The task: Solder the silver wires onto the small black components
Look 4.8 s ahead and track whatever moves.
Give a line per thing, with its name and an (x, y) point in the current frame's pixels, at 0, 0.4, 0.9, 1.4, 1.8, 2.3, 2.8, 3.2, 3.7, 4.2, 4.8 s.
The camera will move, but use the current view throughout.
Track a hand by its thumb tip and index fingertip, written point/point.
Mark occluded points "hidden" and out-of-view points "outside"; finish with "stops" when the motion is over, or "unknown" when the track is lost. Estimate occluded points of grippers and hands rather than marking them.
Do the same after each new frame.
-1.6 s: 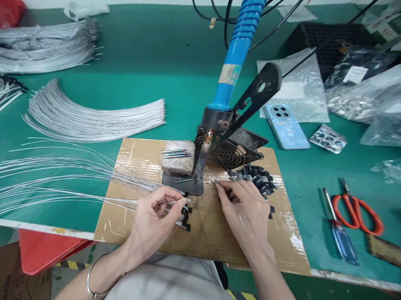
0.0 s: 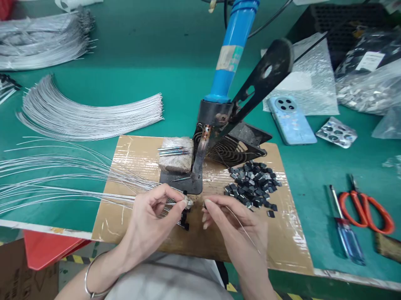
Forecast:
silver wire bunch: (105, 196) (106, 195) (106, 195) (107, 189) (108, 183) (108, 174) (109, 175) (108, 175) stops
small black component: (204, 203) (195, 204) (194, 203) (195, 198) (193, 192) (192, 183) stops
thin solder wire: (242, 227) (234, 228) (232, 227) (229, 220) (226, 228) (222, 211) (227, 216) (228, 216) (227, 215) (227, 215) (225, 220)
left hand: (183, 202)/(183, 208) (186, 202)/(185, 211) (188, 202)/(186, 211) (186, 196)/(185, 203) (187, 192)/(186, 198) (185, 184)/(185, 189) (186, 182)/(187, 188) (187, 182)/(187, 188) (186, 183)/(187, 187) (185, 182)/(186, 188) (183, 184)/(186, 191)
right hand: (206, 201)/(203, 201) (197, 200)/(194, 199) (196, 200)/(192, 200) (229, 207)/(218, 211) (207, 207)/(213, 219) (208, 194)/(213, 208) (209, 193)/(214, 206) (210, 195)/(214, 207) (209, 195)/(213, 207) (209, 195)/(213, 208) (206, 199)/(212, 209)

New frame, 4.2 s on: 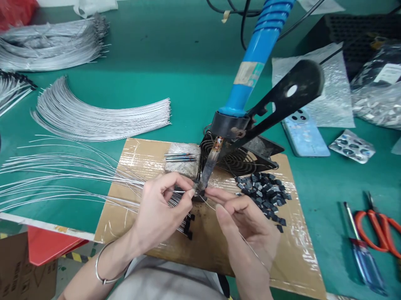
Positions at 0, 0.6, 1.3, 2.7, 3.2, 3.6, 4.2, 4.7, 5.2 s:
thin solder wire: (236, 228) (233, 233) (235, 237) (235, 238) (235, 238) (234, 237) (232, 240) (229, 241) (228, 241)
right hand: (217, 205)/(221, 219) (213, 208)/(220, 220) (213, 208)/(218, 219) (212, 205)/(216, 217) (211, 206)/(215, 217) (212, 206)/(216, 219) (210, 208)/(214, 220) (208, 208)/(211, 218) (208, 210)/(211, 219)

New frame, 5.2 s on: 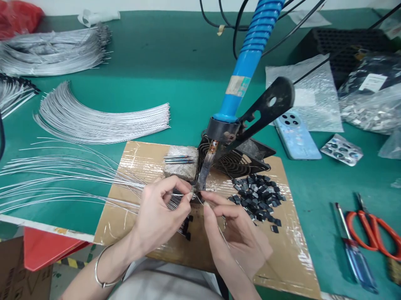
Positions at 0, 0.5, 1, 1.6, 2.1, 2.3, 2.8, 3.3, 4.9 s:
thin solder wire: (224, 239) (224, 239) (224, 238) (223, 237) (223, 237) (224, 237) (224, 237) (223, 237) (271, 240)
left hand: (187, 194)/(190, 201) (189, 194)/(191, 201) (189, 194)/(191, 201) (189, 194)/(190, 201) (189, 194)/(191, 203) (190, 195)/(191, 202) (189, 195)/(191, 202) (189, 195)/(191, 202) (136, 147)/(142, 144)
right hand: (205, 210)/(208, 219) (203, 211)/(205, 216) (205, 210)/(207, 217) (203, 210)/(205, 215) (202, 211)/(205, 214) (204, 210)/(206, 214) (202, 210)/(205, 212) (202, 210)/(205, 214) (276, 221)/(241, 219)

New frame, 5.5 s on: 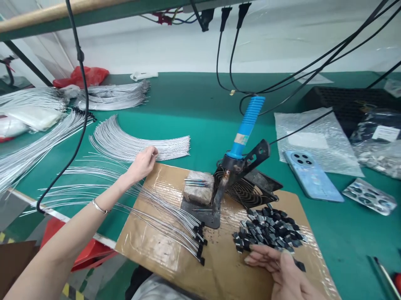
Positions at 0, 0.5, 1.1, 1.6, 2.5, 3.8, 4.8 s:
thin solder wire: (290, 277) (285, 279) (250, 283) (234, 266) (238, 259) (244, 256) (243, 254)
silver wire bunch: (128, 152) (126, 169) (145, 195) (144, 192) stops
left hand: (158, 156)/(159, 156) (156, 190)/(150, 196) (181, 230)/(171, 236) (202, 250)/(209, 253) (207, 229)/(203, 238) stops
right hand: (280, 252)/(257, 251) (266, 252)/(251, 255) (210, 245)/(214, 264) (213, 252)/(213, 266) (219, 237)/(210, 234) (218, 235)/(213, 239) (224, 232)/(213, 229)

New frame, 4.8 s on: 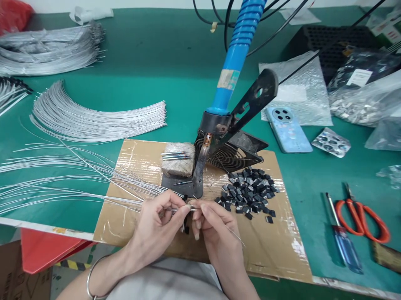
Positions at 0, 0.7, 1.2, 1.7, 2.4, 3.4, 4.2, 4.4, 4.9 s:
thin solder wire: (224, 223) (223, 225) (223, 228) (225, 228) (227, 222) (241, 226) (256, 235) (261, 233) (238, 228)
silver wire bunch: (108, 178) (108, 180) (108, 181) (107, 180) (109, 177) (107, 180) (105, 198) (105, 197) (106, 192)
small black component: (218, 199) (218, 199) (218, 199) (218, 199) (218, 199) (218, 199) (221, 204) (221, 203) (205, 205)
left hand: (188, 205)/(184, 216) (188, 206)/(185, 217) (186, 202)/(184, 214) (184, 205)/(184, 215) (185, 211)/(185, 221) (183, 203)/(183, 210) (181, 201)/(182, 205) stops
right hand: (204, 206)/(193, 204) (199, 208)/(194, 212) (195, 209)/(191, 207) (195, 209)/(192, 209) (198, 212)/(196, 218) (238, 207)/(204, 207) (224, 199)/(226, 204) (224, 203)/(226, 202) (205, 200)/(203, 204)

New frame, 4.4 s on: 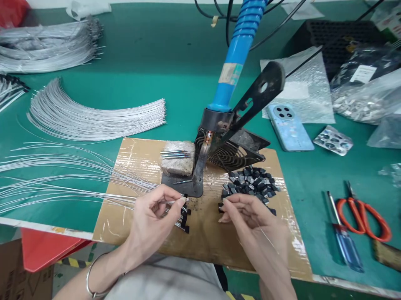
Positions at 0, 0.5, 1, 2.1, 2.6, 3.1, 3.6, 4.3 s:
thin solder wire: (262, 232) (239, 227) (232, 232) hidden (235, 229) (228, 230) (228, 234) (222, 229)
silver wire bunch: (103, 197) (105, 192) (109, 188) (111, 183) (111, 181) stops
small black component: (222, 203) (205, 204) (196, 205) (197, 200) (195, 197) (194, 195) stops
left hand: (180, 200)/(181, 205) (182, 199)/(180, 206) (190, 206)/(188, 216) (189, 198)/(188, 206) (187, 195)/(186, 202) (186, 194)/(185, 201) stops
right hand: (224, 202)/(226, 201) (205, 200)/(203, 203) (198, 201)/(195, 207) unknown

